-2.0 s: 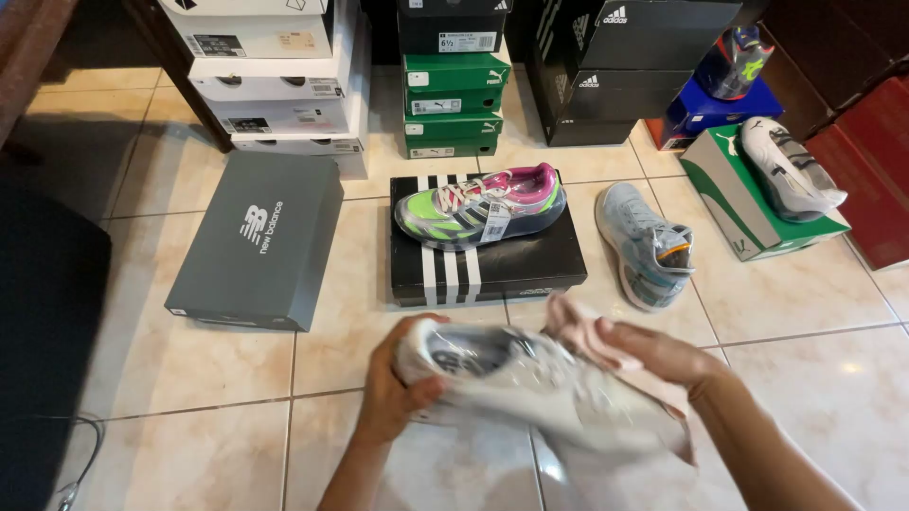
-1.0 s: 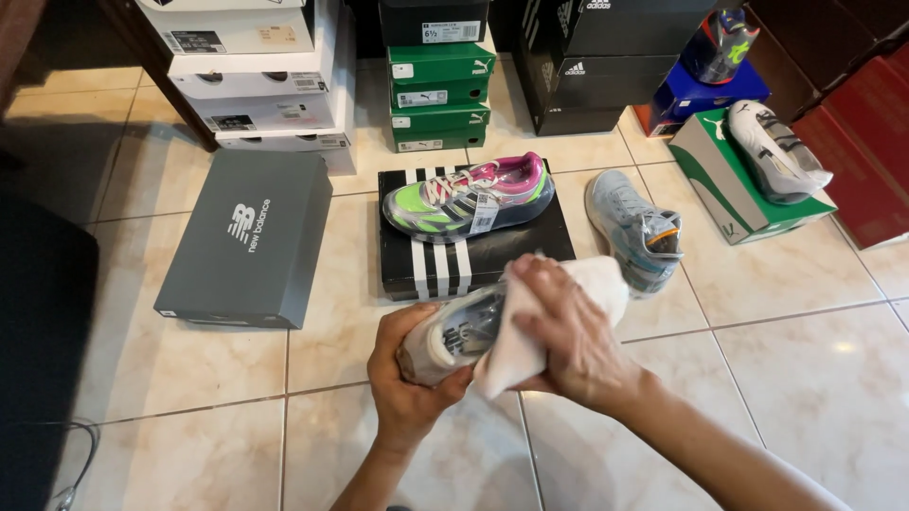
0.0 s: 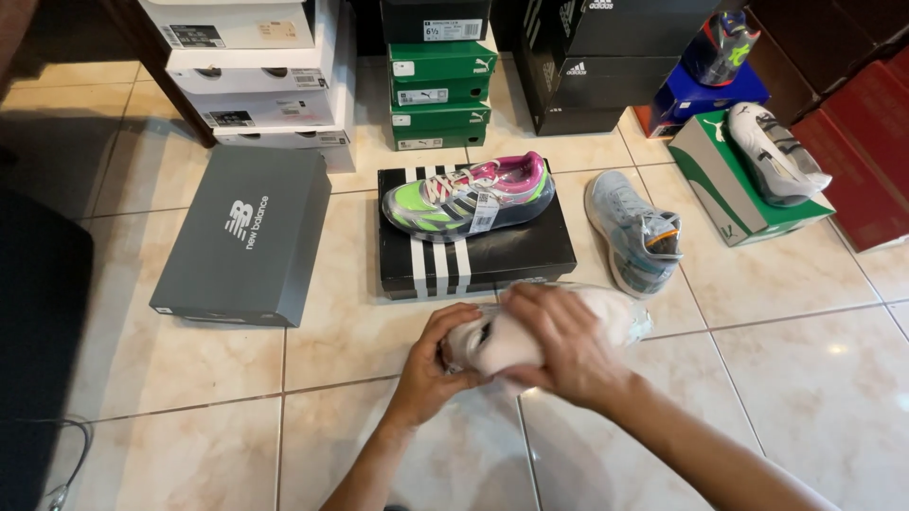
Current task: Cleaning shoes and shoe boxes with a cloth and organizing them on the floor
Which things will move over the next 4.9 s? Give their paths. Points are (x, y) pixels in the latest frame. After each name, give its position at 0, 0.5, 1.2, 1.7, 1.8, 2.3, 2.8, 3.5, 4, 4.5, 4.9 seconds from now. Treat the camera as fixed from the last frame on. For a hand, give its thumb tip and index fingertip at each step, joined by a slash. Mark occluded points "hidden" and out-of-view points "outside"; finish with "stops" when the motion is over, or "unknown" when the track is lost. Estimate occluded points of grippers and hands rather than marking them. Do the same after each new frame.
white and black New Balance sneaker: (518, 329) (501, 306) (496, 324) (523, 308) (525, 307) (501, 333) (496, 373) (509, 336) (501, 336) (465, 339) (481, 304)
pale pink cloth: (533, 329) (575, 304) (553, 326) (607, 364) (590, 374) (558, 385) (553, 295) (609, 277) (610, 265) (543, 310) (635, 273)
left hand: (494, 381)/(480, 316) (429, 369)/(408, 309) (459, 381)/(438, 316) (433, 365)/(414, 292) (447, 367)/(416, 293) (408, 315)/(416, 284) (492, 365)/(470, 299) (387, 323)/(438, 330) (379, 330)/(397, 316) (387, 323)/(401, 308) (362, 323)/(377, 305)
right hand: (494, 372)/(507, 295) (564, 340)/(573, 278) (516, 343)/(505, 340) (562, 345)/(564, 265) (543, 344)/(542, 266) (557, 343)/(524, 283) (537, 343)/(546, 265) (601, 302)/(576, 296) (600, 305)/(598, 283) (488, 372)/(478, 310) (674, 281)/(667, 256)

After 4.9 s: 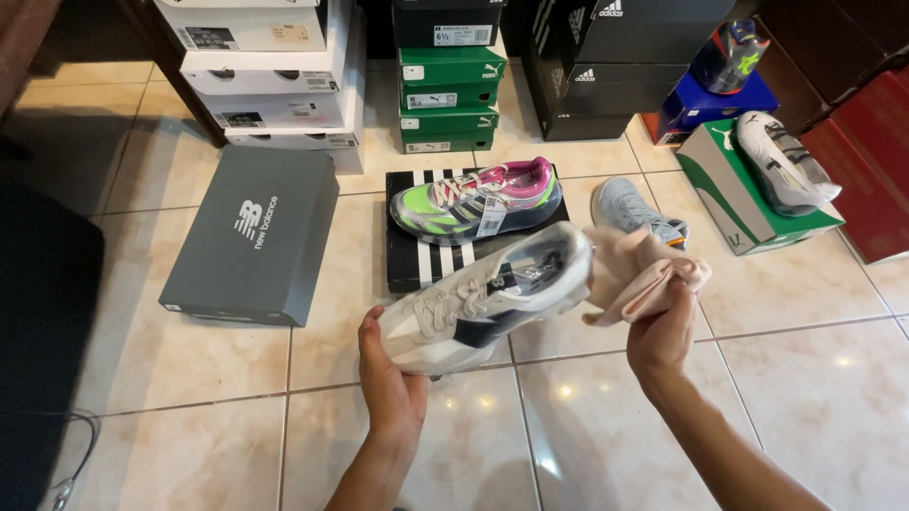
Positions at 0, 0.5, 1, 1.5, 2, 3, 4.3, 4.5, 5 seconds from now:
white and black New Balance sneaker: (486, 305) (520, 322) (515, 336) (493, 343) (493, 343) (496, 343) (482, 283) (482, 251) (577, 276)
pale pink cloth: (639, 277) (582, 379) (643, 309) (637, 303) (598, 322) (619, 334) (595, 285) (590, 261) (665, 319)
gray New Balance shoe box: (253, 234) (253, 234) (253, 234) (253, 234) (219, 220) (266, 346) (368, 393) (382, 368) (432, 314)
left hand: (367, 322)/(382, 305) (400, 326)/(415, 309) (435, 323)/(439, 323) (411, 313)/(397, 320) (273, 295)/(280, 310) (190, 442)/(202, 434) (258, 463)/(264, 445) (280, 440)/(287, 424) (354, 385)/(358, 369)
right hand: (678, 284)/(672, 260) (621, 280)/(586, 281) (697, 269)/(660, 262) (677, 255)/(628, 252) (625, 267)/(609, 268) (556, 348)/(550, 314) (528, 287)/(527, 245) (520, 259)/(525, 218) (611, 293)/(628, 263)

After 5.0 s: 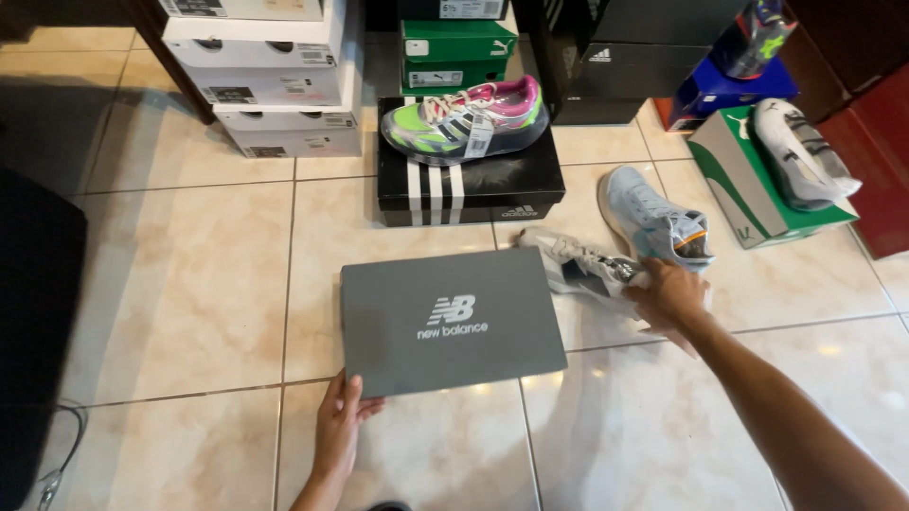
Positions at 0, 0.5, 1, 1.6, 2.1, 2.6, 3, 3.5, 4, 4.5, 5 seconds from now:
white and black New Balance sneaker: (589, 273) (607, 279) stops
pale pink cloth: (679, 319) (570, 283) (458, 266) (523, 253) (428, 267) (436, 265) (553, 253) (419, 276) (518, 256) (532, 253) (414, 273)
gray New Balance shoe box: (452, 321) (493, 287) (484, 280) (475, 271) (477, 269) (485, 272) stops
left hand: (357, 383)/(360, 364) (399, 321)/(398, 323) (393, 294)/(389, 283) (390, 292)/(382, 272) (385, 289)/(379, 272) (385, 293)/(392, 286) (391, 289)/(395, 289) (384, 289)/(394, 290) (386, 288)/(393, 286) (391, 289)/(396, 288) (383, 291)/(395, 292)
right hand: (624, 292)/(642, 261) (542, 251)/(559, 237) (425, 301)/(424, 259) (519, 254)/(546, 221) (423, 283)/(403, 256) (416, 280)/(415, 246) (533, 263)/(533, 229) (413, 294)/(398, 263) (481, 262)/(498, 232) (517, 261)/(509, 232) (392, 296)/(385, 266)

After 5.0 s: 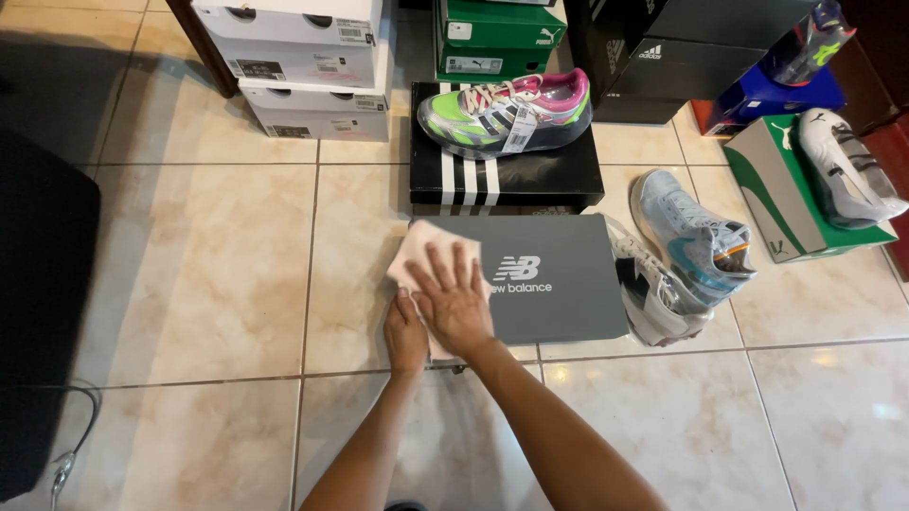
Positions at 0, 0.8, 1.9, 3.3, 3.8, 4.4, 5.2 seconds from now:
pale pink cloth: (436, 273) (436, 274) (645, 265) (563, 208) (471, 225) (620, 299) (474, 249)
gray New Balance shoe box: (517, 278) (513, 276) (518, 279) (480, 243) (507, 246) (528, 251) (488, 276)
left hand: (403, 291)/(414, 291) (403, 290)/(413, 293) (440, 307)/(397, 285) (414, 283)/(393, 189) (418, 285)/(399, 198) (435, 304)/(406, 216) (429, 246)/(387, 223)
right hand: (413, 297)/(406, 264) (408, 299)/(407, 262) (660, 258)/(646, 261) (549, 210)/(573, 183) (470, 247)/(456, 206) (653, 278)/(625, 290) (476, 265)/(474, 229)

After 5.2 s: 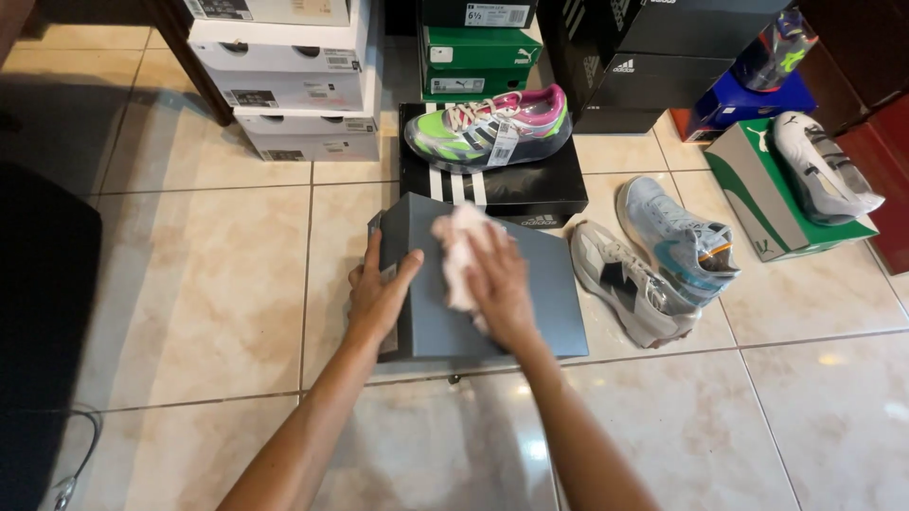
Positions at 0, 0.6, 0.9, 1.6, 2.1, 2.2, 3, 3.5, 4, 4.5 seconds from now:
pale pink cloth: (466, 255) (401, 283) (528, 260) (551, 252) (444, 259) (507, 254) (582, 275) (632, 280) (605, 253) (441, 291)
gray New Balance shoe box: (480, 281) (473, 285) (468, 283) (465, 282) (469, 285) (464, 287) (465, 291) (498, 287) (510, 299) (518, 307)
left hand: (423, 254)/(382, 234) (374, 257)/(368, 242) (390, 257)/(371, 241) (378, 248)/(378, 235) (374, 256)/(367, 238) (368, 261)/(364, 245) (386, 289)/(364, 257) (370, 239)/(374, 262) (453, 314)/(409, 274) (434, 342)/(405, 252)
right hand: (468, 271)/(465, 236) (390, 315)/(382, 271) (512, 275)/(532, 246) (536, 267)/(553, 244) (443, 292)/(438, 252) (494, 286)/(500, 250) (593, 282)/(600, 252) (647, 279)/(626, 245) (611, 247)/(621, 233) (420, 301)/(421, 267)

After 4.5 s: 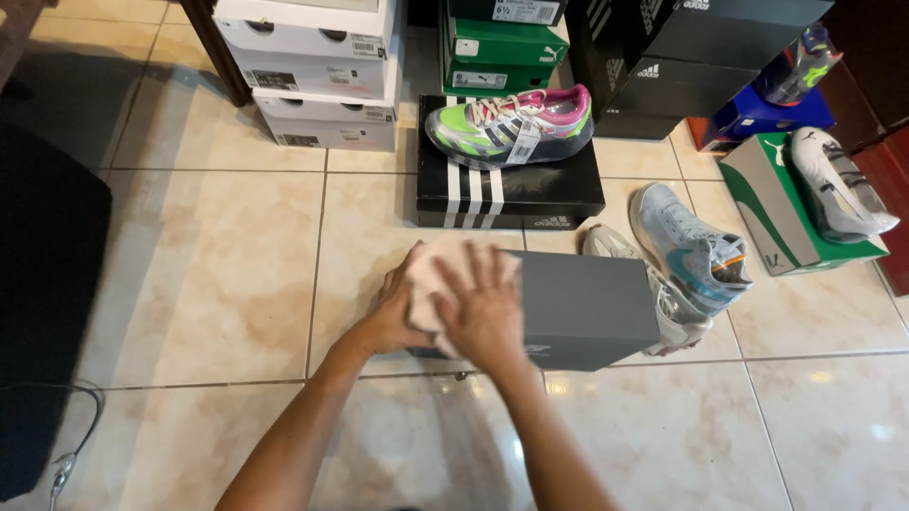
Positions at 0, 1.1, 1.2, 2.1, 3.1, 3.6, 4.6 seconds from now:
pale pink cloth: (454, 288) (675, 299) (670, 302) (638, 312) (549, 279) (580, 288) (441, 280)
gray New Balance shoe box: (533, 308) (539, 311) (536, 309) (449, 313) (480, 303) (522, 252) (500, 277)
left hand: (446, 339)/(419, 246) (467, 367)/(424, 265) (471, 353)/(423, 262) (322, 288)/(342, 298) (377, 234)/(365, 246) (484, 269)/(462, 233) (437, 334)/(387, 266)
right hand: (434, 297)/(435, 263) (682, 301)/(663, 293) (660, 307)/(649, 292) (625, 287)/(617, 267) (557, 282)/(562, 255) (591, 281)/(595, 259) (434, 302)/(430, 264)

